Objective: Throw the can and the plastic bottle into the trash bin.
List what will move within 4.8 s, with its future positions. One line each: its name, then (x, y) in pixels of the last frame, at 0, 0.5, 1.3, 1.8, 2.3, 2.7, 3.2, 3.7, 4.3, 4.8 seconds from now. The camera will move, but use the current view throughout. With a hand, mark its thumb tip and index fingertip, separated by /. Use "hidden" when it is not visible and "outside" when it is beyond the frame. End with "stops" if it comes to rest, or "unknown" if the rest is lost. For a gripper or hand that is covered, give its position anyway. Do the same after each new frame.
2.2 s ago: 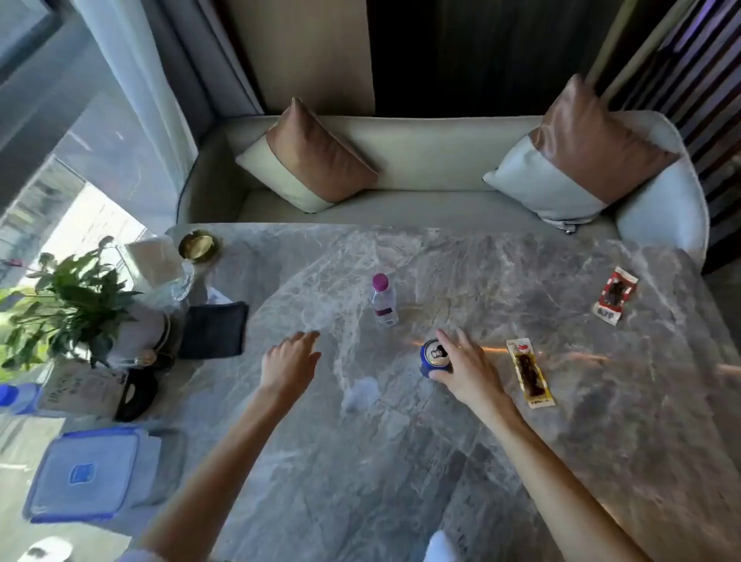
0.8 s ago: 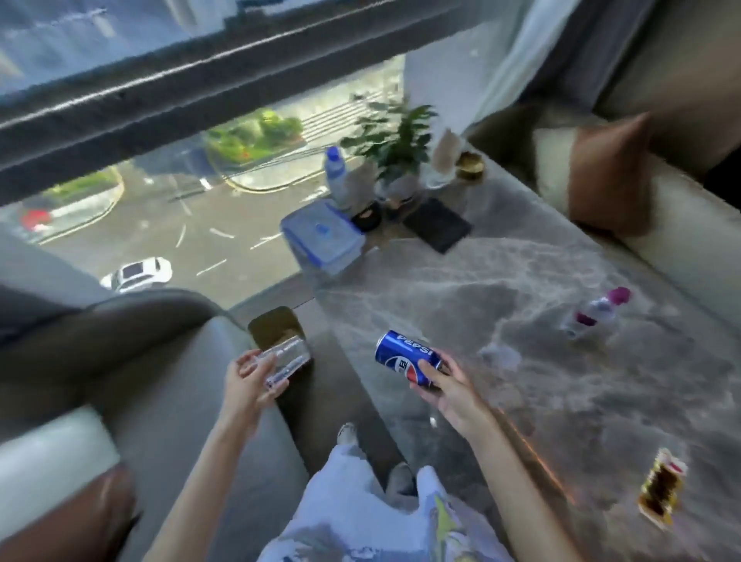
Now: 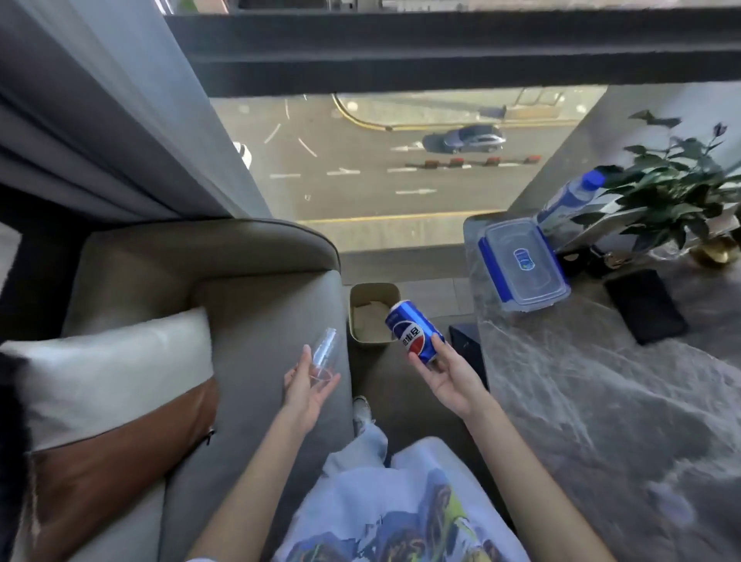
blue Pepsi can: (413, 330) (384, 305) (372, 323) (379, 327) stops
clear plastic cup: (324, 355) (359, 312) hidden hidden hidden hidden hidden hidden hidden hidden
left hand: (311, 347)/(312, 359) (354, 312)/(362, 318) (368, 323)/(364, 321) (367, 309)/(365, 306) (489, 347)/(476, 341) (683, 496)/(667, 472) outside outside outside outside
right hand: (433, 339)/(427, 336) (386, 307)/(384, 312) (376, 324)/(383, 315) (384, 313)/(388, 304) (509, 389)/(513, 380) outside outside outside outside outside

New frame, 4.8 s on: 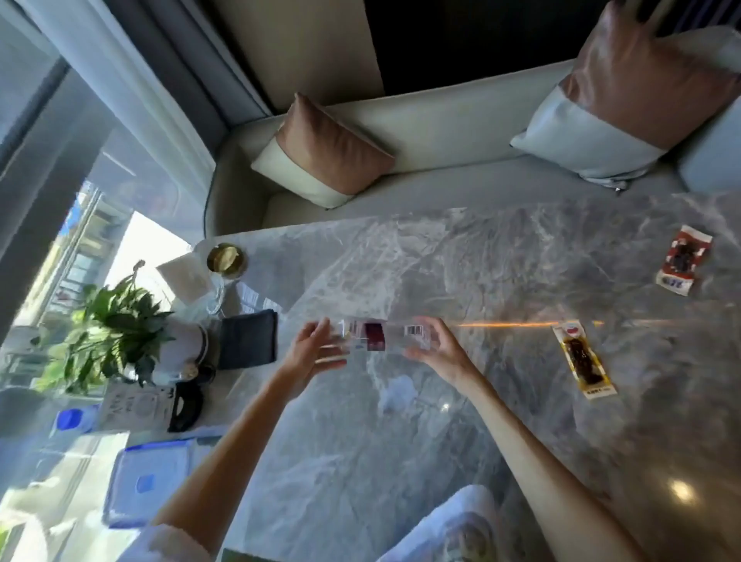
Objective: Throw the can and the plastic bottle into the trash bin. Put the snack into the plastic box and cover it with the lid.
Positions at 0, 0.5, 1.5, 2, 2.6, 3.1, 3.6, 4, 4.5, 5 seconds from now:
clear plastic bottle with magenta cap: (380, 336) (137, 557) outside outside (243, 555) (280, 534) (267, 553) (267, 553) hidden hidden
left hand: (330, 322)/(336, 329) outside outside outside outside/(227, 558) (265, 544)/(267, 537) outside outside outside (299, 509)/(304, 475)
right hand: (403, 352)/(412, 323) (170, 561)/(184, 521) outside outside (261, 556)/(256, 538) (294, 529)/(290, 515) outside/(257, 549) outside outside/(189, 543) outside/(387, 503)

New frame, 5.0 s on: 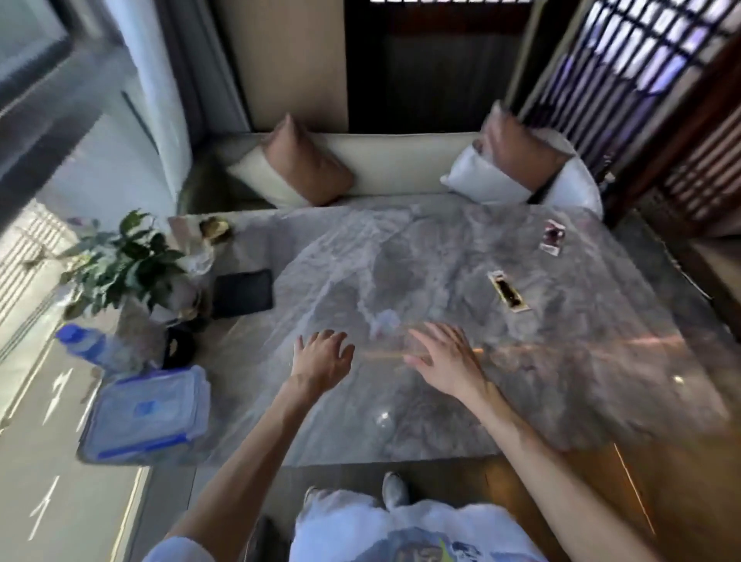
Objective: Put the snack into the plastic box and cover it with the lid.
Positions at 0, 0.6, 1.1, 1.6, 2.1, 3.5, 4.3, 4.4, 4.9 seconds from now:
clear plastic box with blue clips: (149, 415) (149, 415) (149, 415) (149, 415) (151, 413) (466, 386) (459, 389) stops
clear box lid with blue label: (146, 409) (146, 409) (146, 409) (146, 409) (146, 408) (468, 377) (463, 378) stops
left hand: (351, 346)/(345, 336) (308, 339)/(307, 330) (323, 320)/(324, 313) (268, 319)/(271, 317) (67, 409)/(67, 417) (454, 344)/(447, 325) (437, 368)/(437, 367) (434, 370)/(439, 371) (426, 373)/(424, 371)
right hand: (408, 358)/(414, 336) (371, 341)/(384, 321) (390, 326)/(403, 312) (336, 316)/(342, 308) (176, 361)/(207, 365) (503, 407)/(510, 418) (503, 371)/(492, 379) (504, 370)/(494, 379) (503, 360)/(495, 371)

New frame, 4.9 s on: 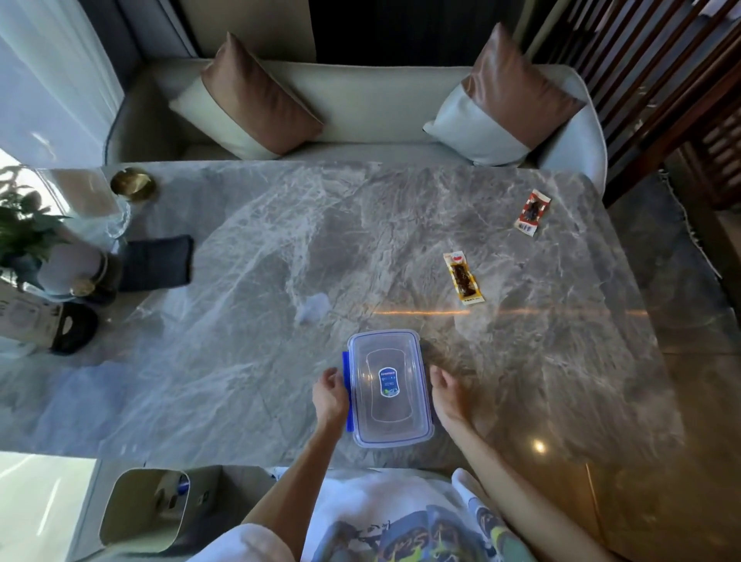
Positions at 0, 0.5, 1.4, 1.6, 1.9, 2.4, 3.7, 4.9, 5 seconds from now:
clear plastic box with blue clips: (388, 389) (387, 392) (368, 390) (371, 389) stops
clear box lid with blue label: (389, 384) (412, 368) (452, 394) (453, 395) (458, 390) stops
yellow snack packet: (463, 278) (463, 278) (463, 278) (463, 278) (463, 278) (463, 278) (508, 252) (548, 264) (539, 280)
red snack packet: (533, 212) (533, 212) (533, 212) (533, 212) (533, 212) (533, 212) (533, 212) (551, 266) (541, 282)
left hand: (339, 378)/(341, 373) (348, 360)/(353, 364) (360, 410)/(345, 422) (337, 407)/(317, 387) (334, 417)/(326, 390) (362, 355)/(355, 337) (495, 246)/(481, 248) (532, 265)/(535, 255) (521, 283)/(522, 274)
right hand: (432, 368)/(424, 377) (438, 367)/(445, 349) (477, 397)/(491, 387) (460, 411)/(471, 378) (469, 427)/(453, 387) (480, 370)/(482, 350) (531, 249)/(529, 242) (579, 270)/(573, 264) (570, 283)/(562, 277)

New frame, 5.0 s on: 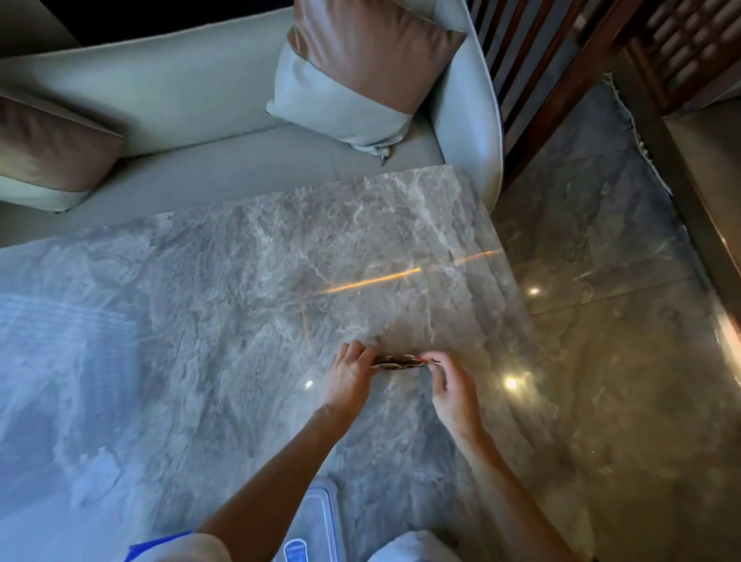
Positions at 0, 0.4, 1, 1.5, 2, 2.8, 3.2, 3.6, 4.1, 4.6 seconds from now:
yellow snack packet: (398, 360) (373, 384) (227, 547) outside outside outside outside outside outside outside
red snack packet: (399, 366) (375, 408) outside outside outside outside hidden hidden hidden hidden
left hand: (375, 369)/(376, 356) (344, 406)/(345, 393) outside outside outside outside outside outside outside outside/(204, 548)
right hand: (435, 365)/(424, 357) (406, 391)/(402, 384) outside/(241, 551) outside outside outside outside outside outside outside

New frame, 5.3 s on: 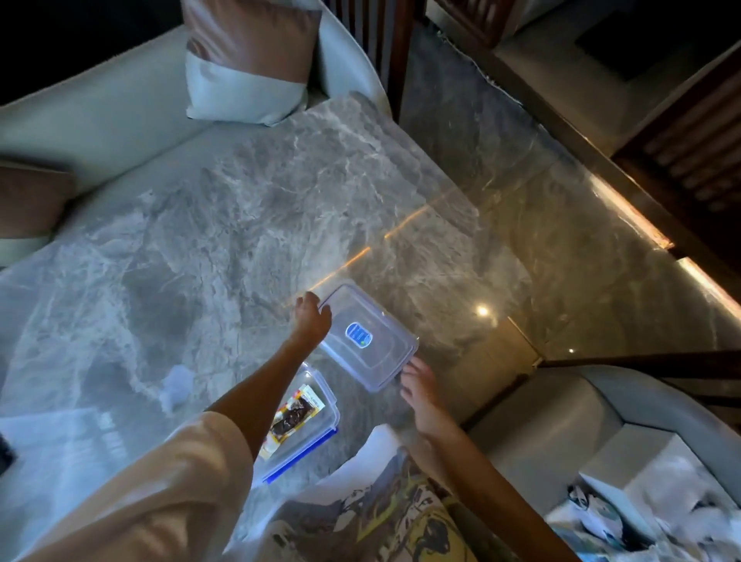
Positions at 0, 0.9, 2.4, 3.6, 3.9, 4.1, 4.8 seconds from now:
clear box lid with blue label: (360, 336) (274, 418) (278, 421) (277, 422) (273, 425) stops
left hand: (323, 311)/(314, 310) (229, 457)/(228, 463) (259, 405)/(256, 383) (288, 489)/(269, 436) (286, 489)/(271, 440) (284, 480)/(269, 434) (231, 458)/(213, 452)
right hand: (400, 382)/(400, 360) (310, 406)/(307, 388) (294, 425)/(275, 380) (312, 421)/(323, 426) (315, 457)/(297, 400) (324, 455)/(292, 404) (310, 405)/(326, 370)

